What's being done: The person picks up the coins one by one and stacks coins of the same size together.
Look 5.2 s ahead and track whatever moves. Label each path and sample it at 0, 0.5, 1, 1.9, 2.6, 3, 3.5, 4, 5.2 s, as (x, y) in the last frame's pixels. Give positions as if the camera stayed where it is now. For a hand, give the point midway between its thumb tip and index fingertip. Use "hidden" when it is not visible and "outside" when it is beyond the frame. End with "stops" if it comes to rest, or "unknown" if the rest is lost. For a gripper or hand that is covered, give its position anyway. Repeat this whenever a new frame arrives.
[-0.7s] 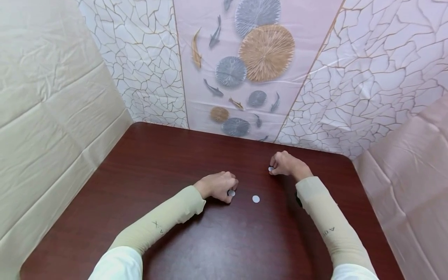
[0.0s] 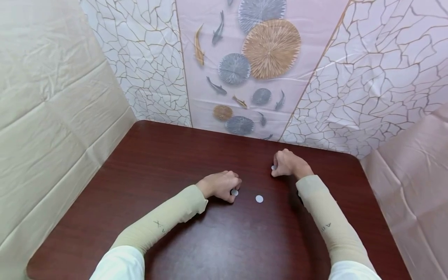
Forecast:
small silver coin: (273, 167) (272, 170) (264, 175) (247, 187) (240, 193) (237, 192) stops
right hand: (280, 170) (277, 172) (270, 176) (253, 188) (246, 194) (243, 194) stops

